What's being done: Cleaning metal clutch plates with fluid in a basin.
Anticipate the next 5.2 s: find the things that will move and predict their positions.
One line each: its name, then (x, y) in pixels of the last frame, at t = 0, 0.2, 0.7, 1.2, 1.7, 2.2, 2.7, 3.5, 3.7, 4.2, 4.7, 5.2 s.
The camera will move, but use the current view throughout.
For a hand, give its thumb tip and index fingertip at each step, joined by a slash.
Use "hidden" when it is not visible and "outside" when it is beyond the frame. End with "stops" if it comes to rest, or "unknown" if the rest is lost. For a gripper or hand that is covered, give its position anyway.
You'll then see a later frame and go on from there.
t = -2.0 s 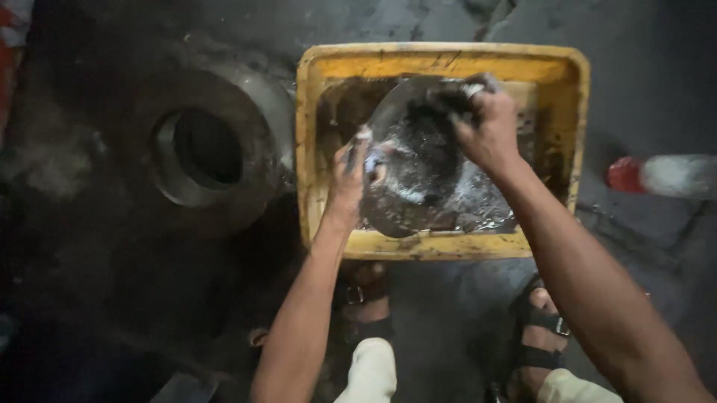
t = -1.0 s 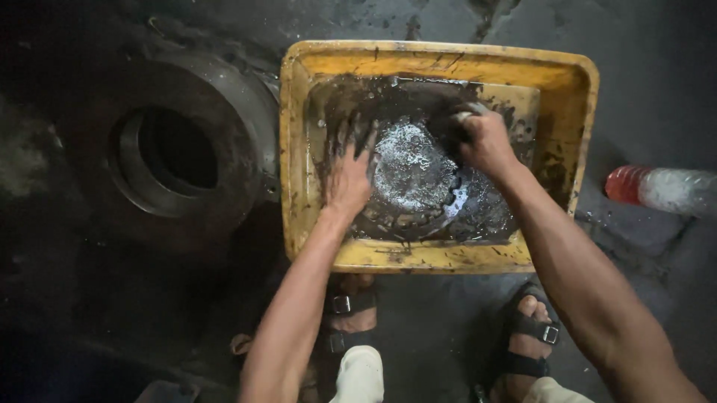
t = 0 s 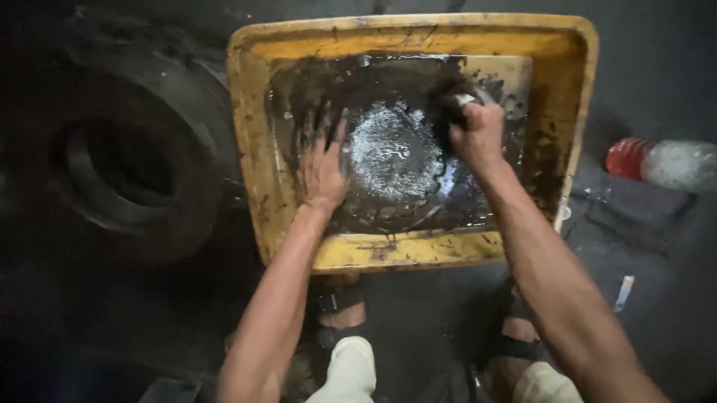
small black and white scrubber: (457, 103) (482, 158) (472, 142) (462, 131) (438, 100) (416, 87) (388, 83) (429, 85) (352, 87) (340, 87) (423, 88) (464, 116)
right hand: (452, 125)/(446, 112) (471, 159)/(463, 143) (459, 157)/(447, 139) (454, 151)/(445, 134) (436, 122)/(433, 108) (416, 109)/(410, 93) (398, 108)/(388, 83) (416, 113)/(406, 93) (368, 117)/(359, 88) (354, 109)/(349, 92) (431, 113)/(425, 90) (462, 140)/(457, 121)

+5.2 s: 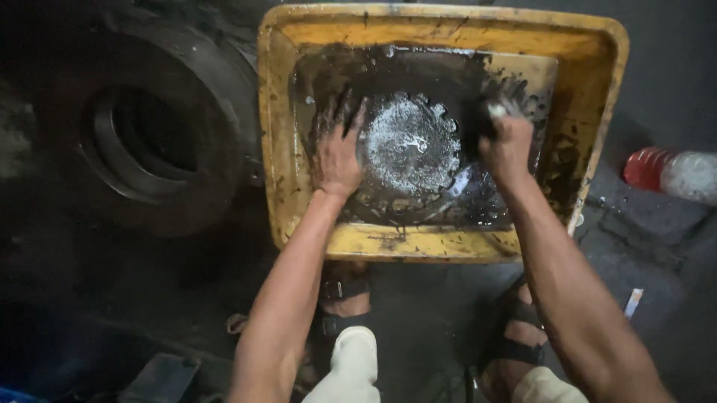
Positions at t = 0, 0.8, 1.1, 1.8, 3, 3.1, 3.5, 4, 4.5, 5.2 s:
toothed metal clutch plate: (407, 144) (404, 132) (404, 124) (398, 126) (403, 130) (405, 129) (407, 125) (395, 124) (389, 131) (378, 120)
small black and white scrubber: (491, 112) (484, 167) (496, 141) (480, 155) (486, 159) (488, 152) (502, 128) (554, 134) (525, 122) (463, 83)
left hand: (367, 136)/(364, 105) (360, 132)/(346, 94) (360, 131)/(346, 93) (356, 135)/(342, 98) (358, 135)/(348, 97) (356, 139)/(348, 99) (351, 111)/(358, 70) (330, 76)/(333, 80) (342, 127)/(328, 116) (414, 186)/(431, 149)
right hand: (486, 136)/(483, 116) (482, 179)/(479, 165) (485, 166)/(485, 153) (474, 167)/(475, 157) (475, 165)/(477, 154) (477, 161)/(477, 150) (490, 132)/(489, 121) (538, 133)/(543, 124) (506, 126)/(509, 114) (459, 112)/(456, 97)

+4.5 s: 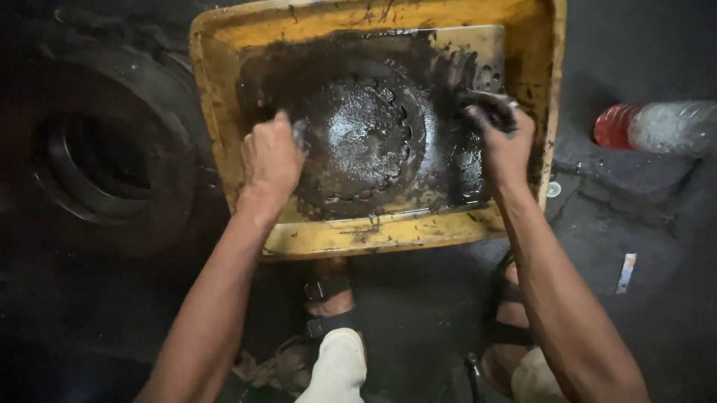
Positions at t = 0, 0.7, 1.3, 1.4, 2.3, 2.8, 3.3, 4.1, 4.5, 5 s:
toothed metal clutch plate: (354, 134) (341, 124) (346, 129) (344, 133) (348, 128) (339, 127) (345, 124) (345, 121) (349, 121) (359, 125)
small black and white scrubber: (486, 106) (421, 74) (413, 72) (423, 102) (441, 115) (377, 163) (371, 172) (484, 85) (501, 94) (490, 97)
left hand: (306, 137)/(291, 128) (387, 186)/(400, 146) (397, 191)/(399, 148) (390, 189)/(401, 146) (400, 172)/(391, 123) (283, 124)/(275, 72) (281, 94)/(285, 67) (283, 79)/(288, 61) (310, 55)/(312, 56) (305, 80)/(305, 80)
right hand: (467, 114)/(469, 100) (422, 105)/(415, 90) (419, 106)/(416, 88) (427, 126)/(417, 104) (435, 134)/(425, 117) (384, 171)/(364, 154) (383, 191)/(381, 176) (475, 94)/(470, 80) (487, 100)/(484, 86) (483, 103)/(480, 89)

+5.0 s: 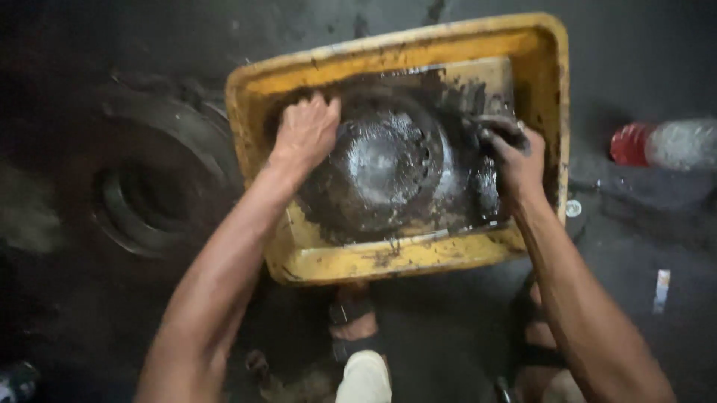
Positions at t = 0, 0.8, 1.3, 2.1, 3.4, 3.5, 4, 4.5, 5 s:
small black and white scrubber: (493, 129) (461, 116) (426, 91) (368, 94) (431, 104) (437, 112) (442, 135) (461, 132) (480, 103)
left hand: (323, 119)/(323, 119) (314, 157)/(296, 135) (345, 159)/(304, 130) (348, 164)/(308, 136) (344, 158)/(303, 127) stops
right hand: (487, 135)/(483, 122) (454, 125)/(453, 112) (409, 99)/(414, 93) (369, 108)/(371, 105) (428, 112)/(423, 104) (431, 133)/(425, 120) (435, 152)/(431, 138) (445, 146)/(446, 136) (476, 126)/(480, 118)

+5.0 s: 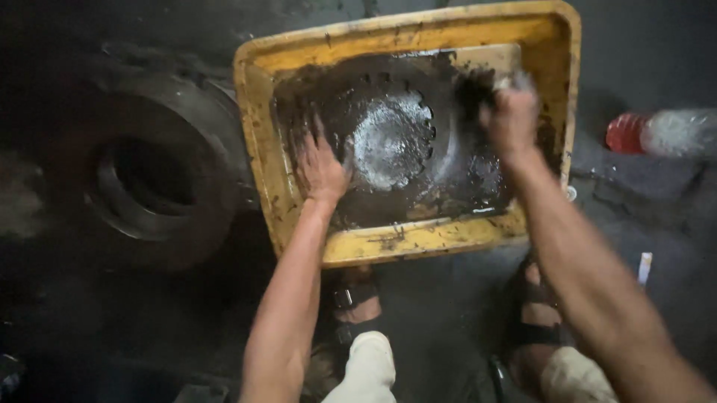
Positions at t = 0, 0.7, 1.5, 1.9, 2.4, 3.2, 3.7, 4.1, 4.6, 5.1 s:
small black and white scrubber: (491, 86) (520, 172) (457, 193) (447, 201) (363, 218) (336, 216) (334, 213) (461, 143) (464, 118) (468, 111)
small black rag wad: hidden hidden (443, 206) (437, 214) (349, 225) (327, 225) (328, 226) (354, 225) stops
left hand: (353, 139)/(312, 109) (355, 137)/(314, 105) (358, 141)/(315, 107) (354, 136)/(312, 104) (353, 140)/(311, 106) (355, 148)/(318, 110) (353, 151)/(314, 108) (351, 151)/(313, 108) (349, 150)/(315, 109) (360, 161)/(316, 109)
right hand: (485, 109)/(489, 101) (504, 204)/(509, 192) (461, 219)/(448, 203) (437, 227)/(426, 214) (369, 233)/(362, 227) (334, 237)/(333, 230) (334, 238)/(338, 232) (446, 149)/(443, 133) (453, 125)/(446, 118) (456, 128)/(454, 122)

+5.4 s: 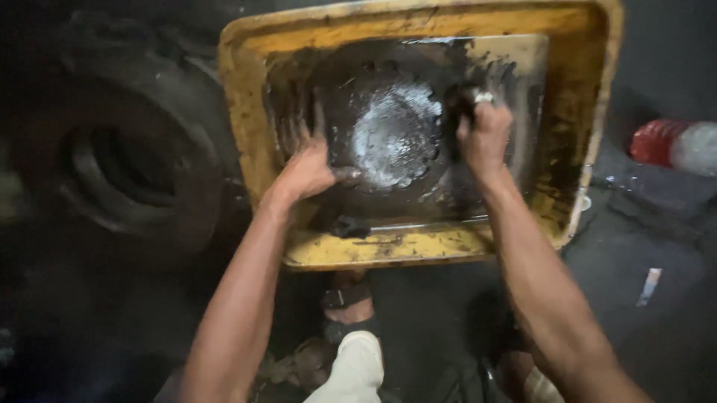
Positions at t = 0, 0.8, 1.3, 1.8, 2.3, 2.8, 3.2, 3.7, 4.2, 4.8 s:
small black and white scrubber: (477, 98) (476, 90) (474, 95) (473, 130) (476, 124) (473, 86) (469, 90) (470, 75) (472, 117) (471, 109)
left hand: (365, 179)/(316, 100) (360, 171)/(313, 97) (358, 173)/(313, 97) (360, 177)/(315, 96) (363, 176)/(316, 101) (360, 174)/(314, 97) (358, 173)/(335, 104) (359, 174)/(315, 93) (362, 175)/(317, 91) (357, 172)/(311, 90)
right hand: (467, 124)/(466, 116) (466, 120)/(467, 107) (461, 119)/(461, 114) (464, 137)/(455, 123) (468, 138)/(464, 122) (465, 111)/(463, 109) (460, 114)/(455, 105) (460, 112)/(462, 106) (461, 133)/(455, 119) (466, 128)/(466, 123)

